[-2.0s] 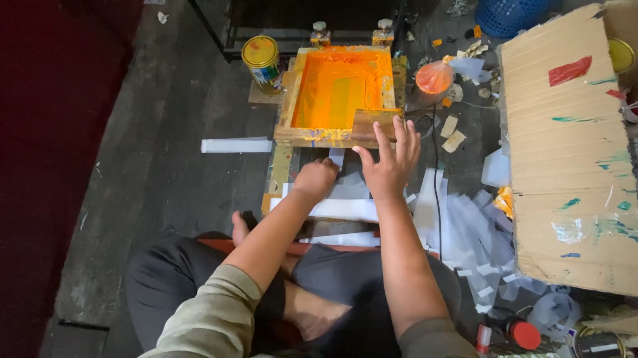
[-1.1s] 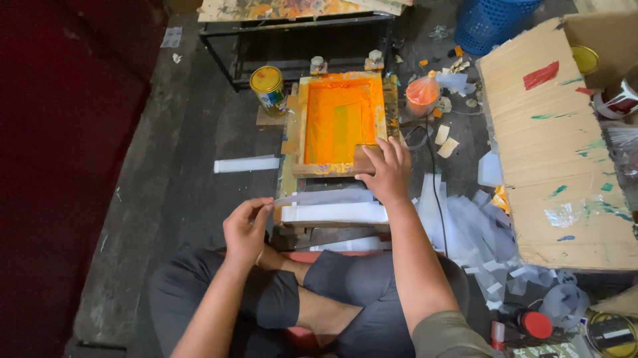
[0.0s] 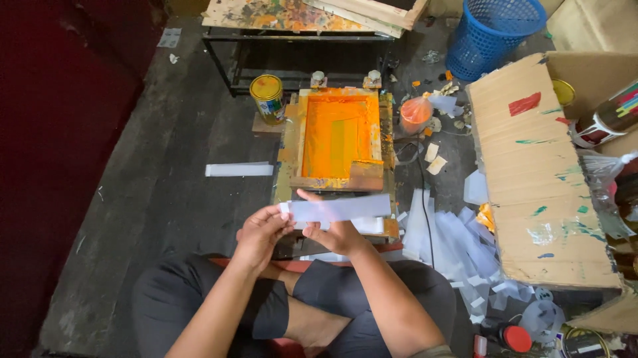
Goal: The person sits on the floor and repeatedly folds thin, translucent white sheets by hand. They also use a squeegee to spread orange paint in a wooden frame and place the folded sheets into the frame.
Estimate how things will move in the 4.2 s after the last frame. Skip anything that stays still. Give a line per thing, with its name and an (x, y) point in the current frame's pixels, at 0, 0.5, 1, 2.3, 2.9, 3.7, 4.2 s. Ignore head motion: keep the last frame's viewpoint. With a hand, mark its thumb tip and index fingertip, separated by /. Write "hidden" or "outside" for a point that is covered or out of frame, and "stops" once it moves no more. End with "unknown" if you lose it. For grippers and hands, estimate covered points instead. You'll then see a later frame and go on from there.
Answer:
translucent white strip: (336, 209) (352, 211) (339, 214) (295, 194) (292, 208) (318, 202) (333, 200)
left hand: (286, 216)/(286, 209) (310, 224)/(308, 215) (289, 216)/(284, 205) (244, 197)/(243, 189) (321, 201)/(326, 206) (304, 198)/(315, 204) (292, 204)/(299, 204)
right hand: (301, 232)/(299, 194) (312, 214)/(306, 209) (317, 211)/(312, 204) (345, 192)/(336, 180) (332, 199)/(320, 188) (366, 193)/(356, 181) (377, 195)/(368, 183)

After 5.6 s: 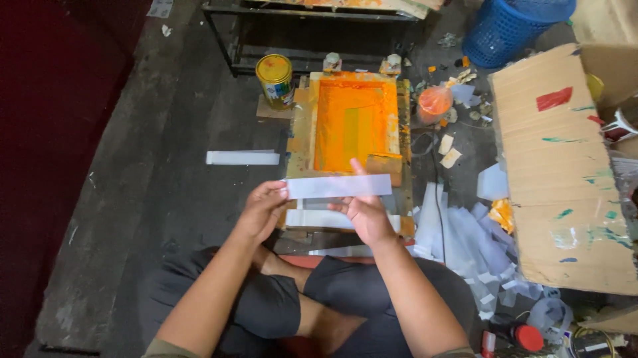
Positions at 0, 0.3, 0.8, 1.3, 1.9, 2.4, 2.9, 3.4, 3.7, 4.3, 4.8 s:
translucent white strip: (338, 186) (343, 205) (345, 204) (336, 192) (312, 180) (305, 180) (280, 201) (279, 202) (283, 202) (286, 199) (299, 195)
left hand: (285, 193)/(283, 184) (311, 210)/(310, 199) (312, 211)/(311, 198) (289, 192)/(287, 182) (269, 179)/(263, 173) (267, 181)/(280, 165) (312, 203)/(306, 212) (312, 206)/(306, 206) (317, 207)/(315, 200) (309, 200)/(304, 199) (305, 192)/(297, 197)
right hand: (352, 201)/(355, 163) (325, 206)/(325, 183) (319, 202)/(316, 194) (350, 190)/(349, 182) (362, 180)/(360, 171) (359, 182)/(356, 173) (326, 198)/(321, 190) (318, 204)/(315, 192) (317, 205)/(312, 194) (332, 198)/(328, 188) (350, 192)/(346, 184)

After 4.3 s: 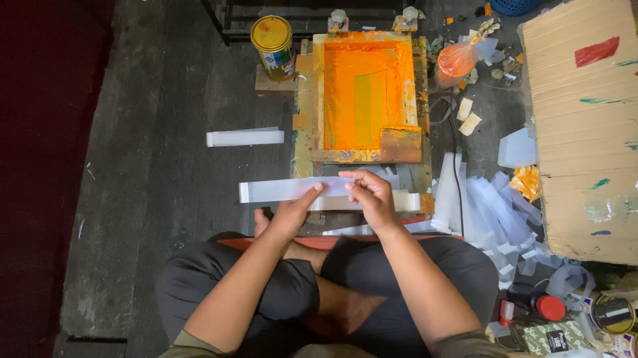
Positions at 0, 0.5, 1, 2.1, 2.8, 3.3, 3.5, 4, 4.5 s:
translucent white strip: (298, 188) (312, 183) (335, 176) (315, 164) (232, 134) (244, 136) stops
left hand: (324, 190)/(317, 186) (320, 183)/(310, 184) (315, 183)/(310, 182) (251, 173)/(246, 162) (186, 141)/(181, 133) (213, 150)/(209, 141) (216, 153)/(210, 141) (214, 156)/(202, 137) (203, 143)/(178, 128)
right hand: (348, 184)/(342, 173) (367, 176)/(362, 167) (389, 169)/(384, 159) (356, 179)/(363, 162) (249, 136)/(245, 128) (251, 141)/(261, 131) (247, 144)/(262, 131) (248, 143)/(266, 129) (228, 140)/(254, 116)

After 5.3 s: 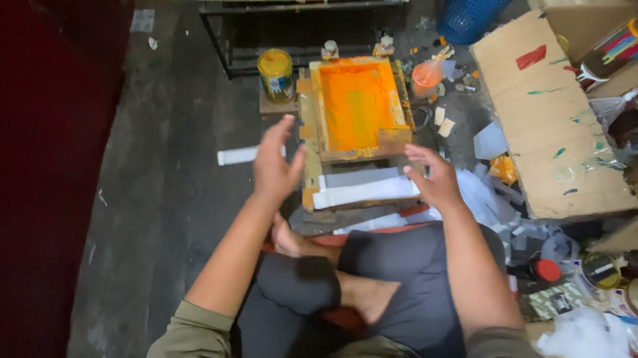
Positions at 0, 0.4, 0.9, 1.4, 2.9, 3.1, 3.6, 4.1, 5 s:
translucent white strip: hidden hidden hidden hidden (358, 163) (364, 160) (354, 175) (356, 173) (384, 191)
stack of white strips: (366, 193) (365, 191) (369, 185) (368, 175) (405, 159) stops
left hand: (303, 149)/(291, 116) (343, 209)/(336, 167) (344, 204)/(343, 179) (342, 183)/(338, 166) (320, 172)/(322, 169) (323, 167)/(323, 163) (309, 181)/(305, 177) (311, 181)/(307, 177) (347, 195)/(344, 195)
right hand: (404, 171)/(407, 147) (389, 200)/(386, 171) (390, 197)/(385, 176) (393, 174)/(389, 159) (392, 168)/(388, 160) (398, 163)/(395, 158) (389, 174)/(392, 156) (389, 163)/(386, 159) (356, 191)/(344, 185)

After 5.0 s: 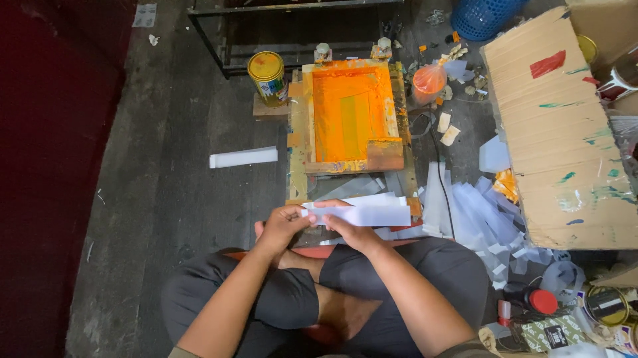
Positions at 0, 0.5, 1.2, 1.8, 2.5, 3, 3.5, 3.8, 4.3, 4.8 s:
translucent white strip: (357, 216) (354, 211) (327, 195) (321, 190) (317, 190) (311, 220) (311, 221) (334, 210) (328, 193) (324, 188)
left hand: (318, 219)/(315, 219) (317, 217)/(313, 219) (284, 194)/(287, 197) (276, 192)/(279, 196) (267, 184)/(282, 185) (353, 220)/(342, 213) (339, 207)/(308, 223) (303, 213)/(301, 219) (283, 198)/(280, 192) (278, 194)/(280, 191)
right hand: (325, 217)/(317, 206) (327, 215)/(319, 209) (347, 198)/(347, 210) (365, 187)/(360, 190) (365, 191)/(363, 183) (353, 221)/(351, 208) (373, 222)/(363, 210) (388, 207)/(380, 198) (375, 195)/(371, 187) (369, 189)/(365, 185)

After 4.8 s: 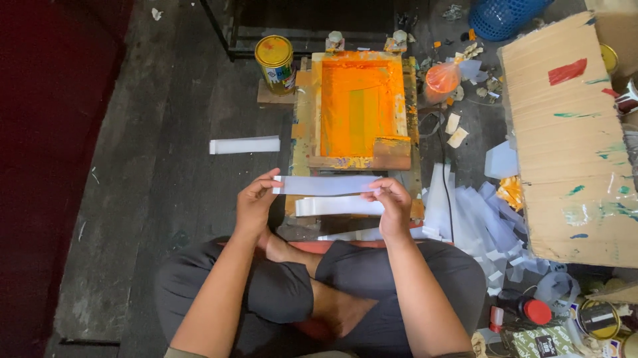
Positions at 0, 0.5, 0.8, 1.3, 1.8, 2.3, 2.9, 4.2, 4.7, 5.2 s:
translucent white strip: (327, 185) (329, 184) (332, 186) (350, 197) (365, 209) (361, 208) (355, 206) (313, 194) (317, 190) (312, 187)
left hand: (279, 188)/(282, 185) (281, 191)/(281, 177) (283, 192)/(280, 180) (299, 204)/(298, 190) (314, 218)/(317, 201) (319, 226)/(324, 211) (310, 206)/(311, 203) (260, 180)/(263, 190) (270, 183)/(268, 180) (255, 189)/(272, 163)
right hand: (374, 190)/(370, 185) (365, 187)/(377, 171) (371, 185)/(376, 169) (345, 201)/(340, 184) (331, 214)/(323, 197) (326, 215)/(319, 205) (336, 208)/(329, 196) (356, 195)/(350, 183) (362, 191)/(358, 181) (365, 190)/(362, 180)

